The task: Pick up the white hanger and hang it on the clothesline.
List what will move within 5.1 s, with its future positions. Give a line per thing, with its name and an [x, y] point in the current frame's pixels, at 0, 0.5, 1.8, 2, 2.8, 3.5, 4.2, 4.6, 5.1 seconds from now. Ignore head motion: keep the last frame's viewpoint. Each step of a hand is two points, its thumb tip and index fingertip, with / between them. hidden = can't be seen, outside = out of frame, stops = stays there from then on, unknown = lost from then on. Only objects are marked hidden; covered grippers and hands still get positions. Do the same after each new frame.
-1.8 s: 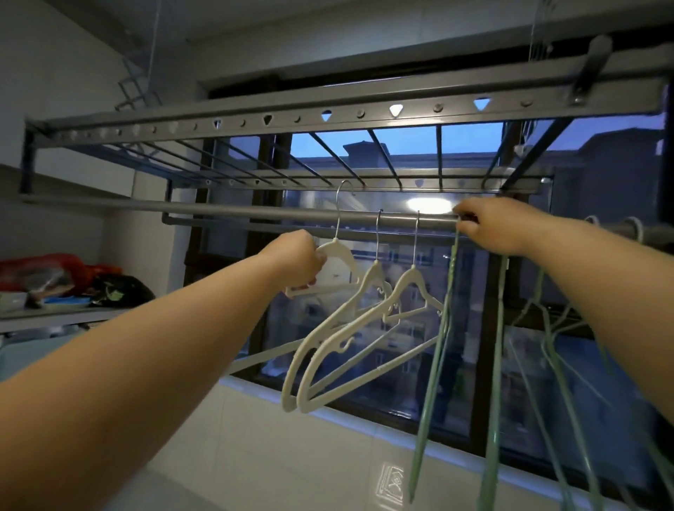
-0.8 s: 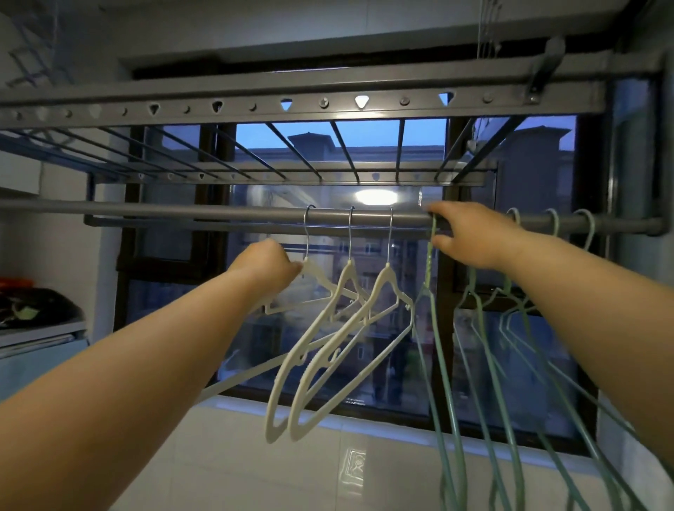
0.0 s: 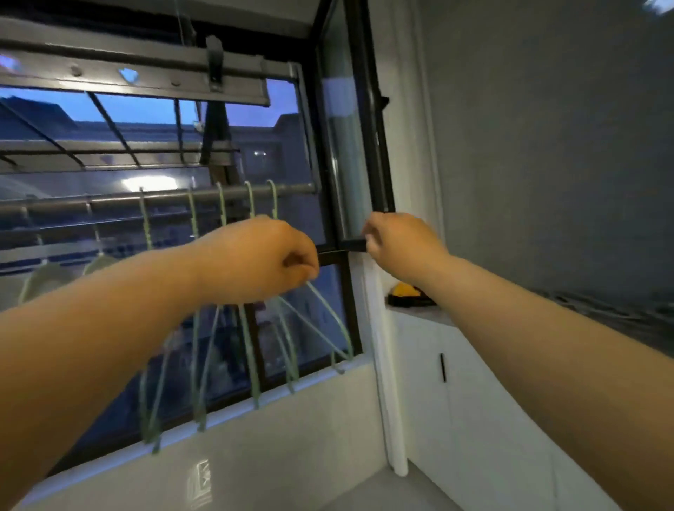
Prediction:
white hanger: hidden [570, 295] [570, 295] [577, 294] [572, 296] [558, 276] [549, 347] [463, 427] outside
left hand: [317, 265]/[323, 270] [539, 294]/[547, 302] [578, 305]/[568, 305] [583, 304]/[561, 307] [560, 296]/[550, 295] [532, 284]/[535, 276] [492, 356]/[507, 342] [426, 424]/[433, 429] outside
right hand: [368, 230]/[363, 226] [661, 299]/[670, 311] [648, 336]/[669, 350] [654, 345]/[670, 361] [655, 344]/[672, 359] [649, 339]/[664, 352] [553, 324]/[541, 314] [448, 387]/[434, 382] outside

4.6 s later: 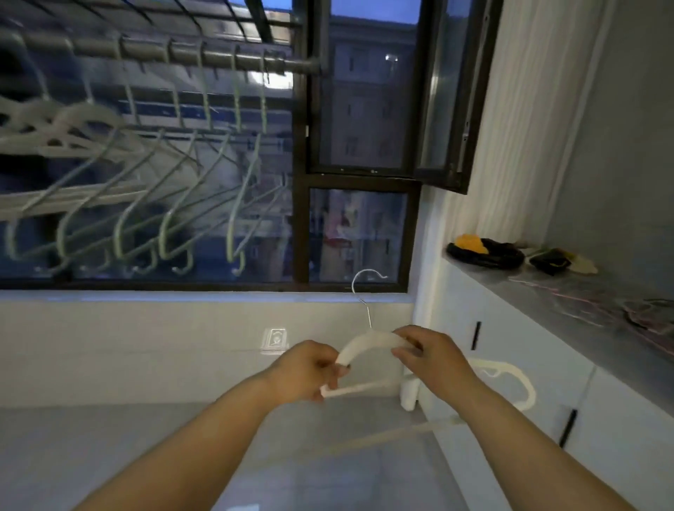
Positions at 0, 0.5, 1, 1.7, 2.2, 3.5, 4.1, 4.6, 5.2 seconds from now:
white hanger: [377, 388] outside outside outside outside outside outside outside hidden
left hand: [345, 368]/[351, 375] outside outside outside outside outside outside outside [452, 204]/[476, 213]
right hand: [390, 345]/[383, 335] [51, 440]/[59, 425] outside outside outside outside outside [34, 34]/[63, 46] [512, 270]/[508, 284]

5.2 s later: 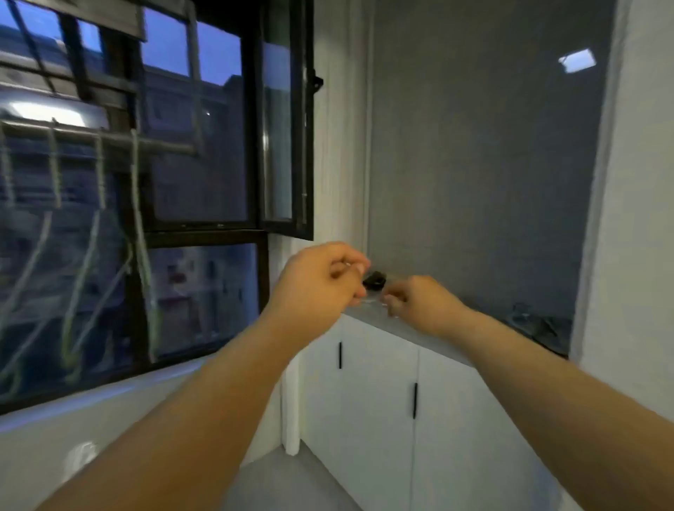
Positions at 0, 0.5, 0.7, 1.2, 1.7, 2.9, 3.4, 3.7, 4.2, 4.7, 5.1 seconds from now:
white hanger with black grips: hidden [434, 303] [434, 303] [434, 303] [432, 300] [414, 286] [426, 296] [406, 325] [291, 414] hidden hidden
left hand: [356, 265]/[373, 269] [427, 344]/[435, 346] [432, 335]/[435, 338] [420, 312]/[420, 314] [432, 317]/[434, 314] [399, 307]/[397, 300] [365, 307]/[372, 300] [339, 346]/[349, 340] [265, 427]/[279, 432] unknown
right hand: [382, 295]/[380, 304] [516, 360]/[510, 365] [499, 354]/[493, 360] [483, 341]/[495, 343] [481, 349]/[489, 362] [484, 341]/[493, 338] [446, 293]/[456, 275] [435, 311]/[431, 310] [313, 353]/[303, 357] outside unknown

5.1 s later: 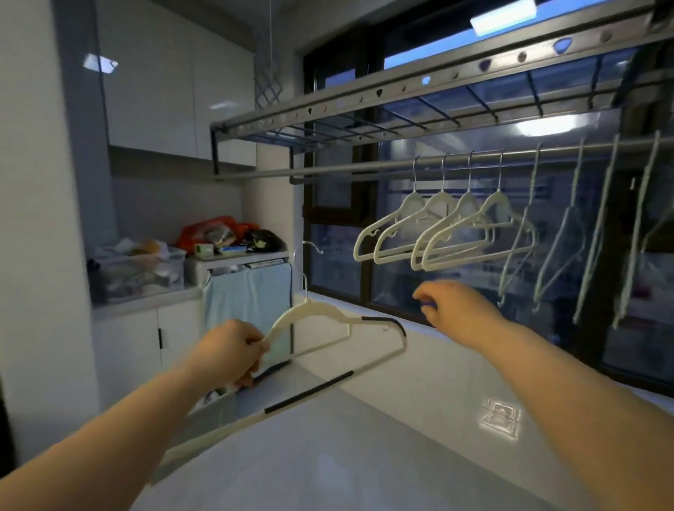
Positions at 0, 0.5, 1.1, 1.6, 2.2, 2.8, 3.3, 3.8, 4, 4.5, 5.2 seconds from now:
white hanger with black grips: [303, 353] [330, 241] [379, 208] [388, 215] [381, 220] stops
left hand: [266, 341]/[266, 360] [307, 232]/[307, 240] [359, 201]/[358, 201] [373, 214]/[371, 211] [366, 213]/[363, 216] [369, 203]/[362, 211] [495, 200]/[491, 216] outside outside unknown
right hand: [420, 302]/[410, 293] [448, 161]/[445, 158] [460, 160]/[461, 155] [458, 163]/[458, 158] [457, 167]/[457, 152] [467, 176]/[475, 152] [610, 225]/[616, 225] outside unknown

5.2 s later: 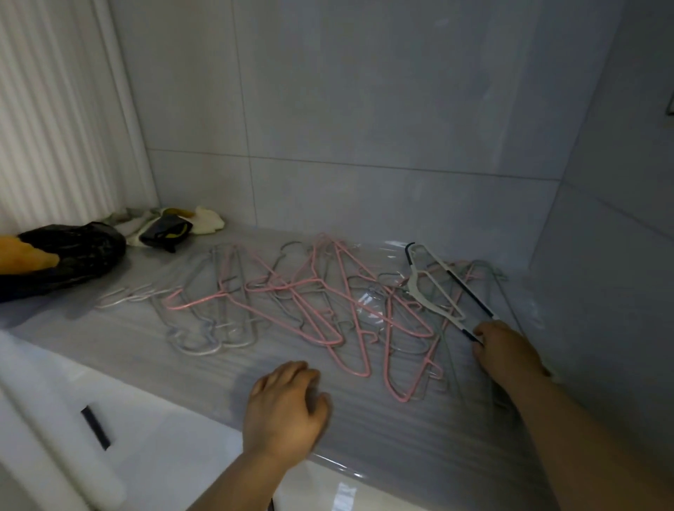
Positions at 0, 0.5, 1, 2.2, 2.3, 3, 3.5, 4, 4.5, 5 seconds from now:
white hanger with black grips: [451, 295] [451, 281] [364, 257] hidden hidden hidden hidden hidden hidden hidden
left hand: [329, 405]/[325, 406] [330, 408]/[326, 408] [312, 329]/[314, 326] unknown
right hand: [474, 337]/[477, 337] [480, 314]/[479, 314] [404, 315]/[399, 304] unknown

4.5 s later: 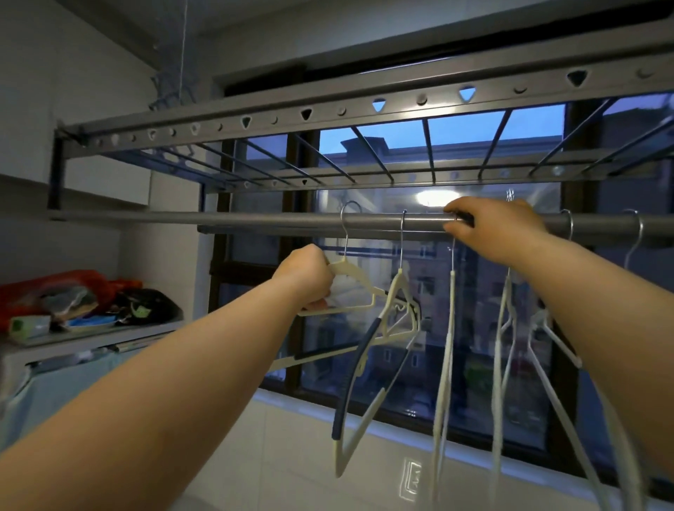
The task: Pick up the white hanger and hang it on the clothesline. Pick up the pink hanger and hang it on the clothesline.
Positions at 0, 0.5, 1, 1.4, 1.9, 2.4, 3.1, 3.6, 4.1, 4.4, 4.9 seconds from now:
white hanger with black grips: [339, 310] [350, 317] [339, 343] [339, 343] hidden hidden hidden hidden hidden hidden hidden
left hand: [331, 275]/[331, 280] [344, 276]/[336, 285] [370, 231]/[377, 239] [603, 203]/[611, 227] unknown
right hand: [443, 216]/[441, 203] [446, 225]/[447, 200] [485, 211]/[481, 199] outside unknown

